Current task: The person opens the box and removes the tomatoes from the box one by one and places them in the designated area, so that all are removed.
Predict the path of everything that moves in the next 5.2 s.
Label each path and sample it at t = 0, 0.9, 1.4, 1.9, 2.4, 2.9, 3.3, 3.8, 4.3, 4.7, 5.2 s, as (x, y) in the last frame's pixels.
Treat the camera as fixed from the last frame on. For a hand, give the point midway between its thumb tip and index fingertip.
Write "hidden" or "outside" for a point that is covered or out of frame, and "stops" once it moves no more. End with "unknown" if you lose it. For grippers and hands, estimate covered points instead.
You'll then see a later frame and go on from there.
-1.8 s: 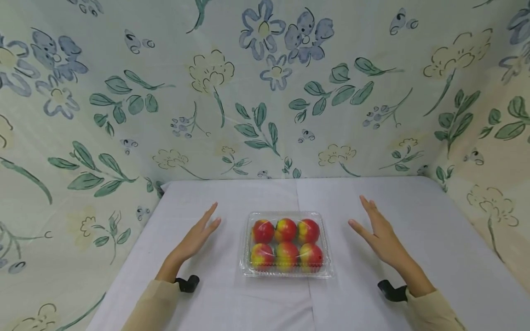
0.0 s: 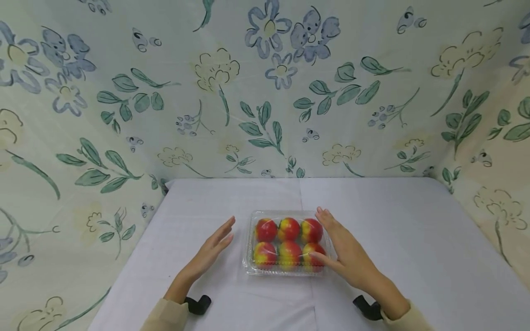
left hand: (237, 228) (244, 245) (243, 250) (245, 253) (246, 257) (247, 261) (247, 263) (249, 265) stops
right hand: (318, 235) (297, 255) (293, 259) (291, 261) (288, 264) stops

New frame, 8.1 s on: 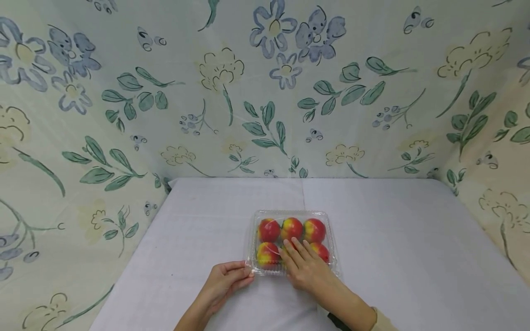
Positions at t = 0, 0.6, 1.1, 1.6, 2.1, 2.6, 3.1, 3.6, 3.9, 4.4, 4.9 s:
clear plastic clamshell box: (291, 243) (292, 243) (291, 243) (292, 241) (292, 241) (291, 240) (292, 239) (292, 237) (292, 236) stops
right hand: (285, 260) (290, 262) (291, 263) (293, 261) (298, 251) (310, 236) (321, 220) (330, 207) (336, 203) (338, 195) (341, 193)

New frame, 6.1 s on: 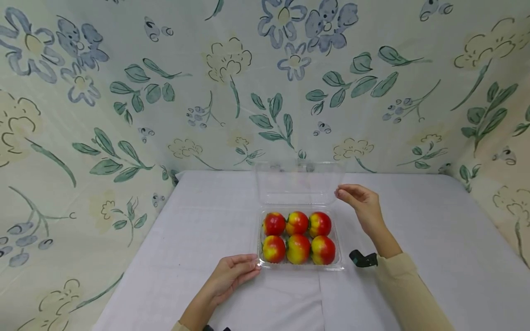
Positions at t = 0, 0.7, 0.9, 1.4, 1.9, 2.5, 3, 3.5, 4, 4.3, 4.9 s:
right hand: (345, 190) (341, 189) (340, 188) (339, 187) (338, 185) (337, 185) (336, 186) (335, 186) (335, 188) stops

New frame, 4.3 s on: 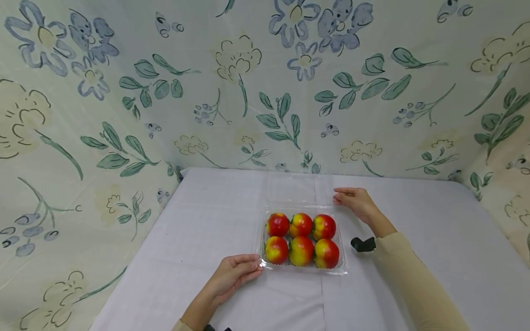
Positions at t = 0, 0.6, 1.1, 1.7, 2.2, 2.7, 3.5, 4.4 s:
left hand: (262, 262) (262, 262) (262, 261) (258, 253) (250, 238) (252, 231) (254, 227) (261, 225)
right hand: (341, 193) (340, 195) (342, 194) (351, 190) (357, 190) (360, 192) (351, 209) (342, 233)

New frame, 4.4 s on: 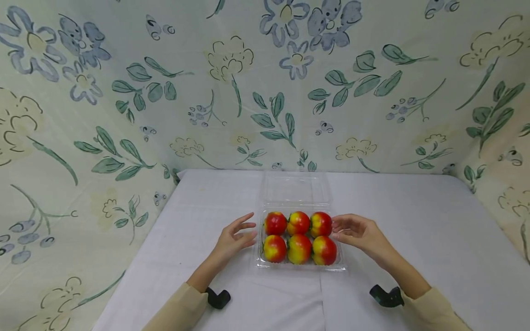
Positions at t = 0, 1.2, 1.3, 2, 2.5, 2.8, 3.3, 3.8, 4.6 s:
right hand: (338, 229) (328, 245) (328, 246) (326, 250) (325, 250) (325, 251) (326, 251) (327, 249) (330, 245)

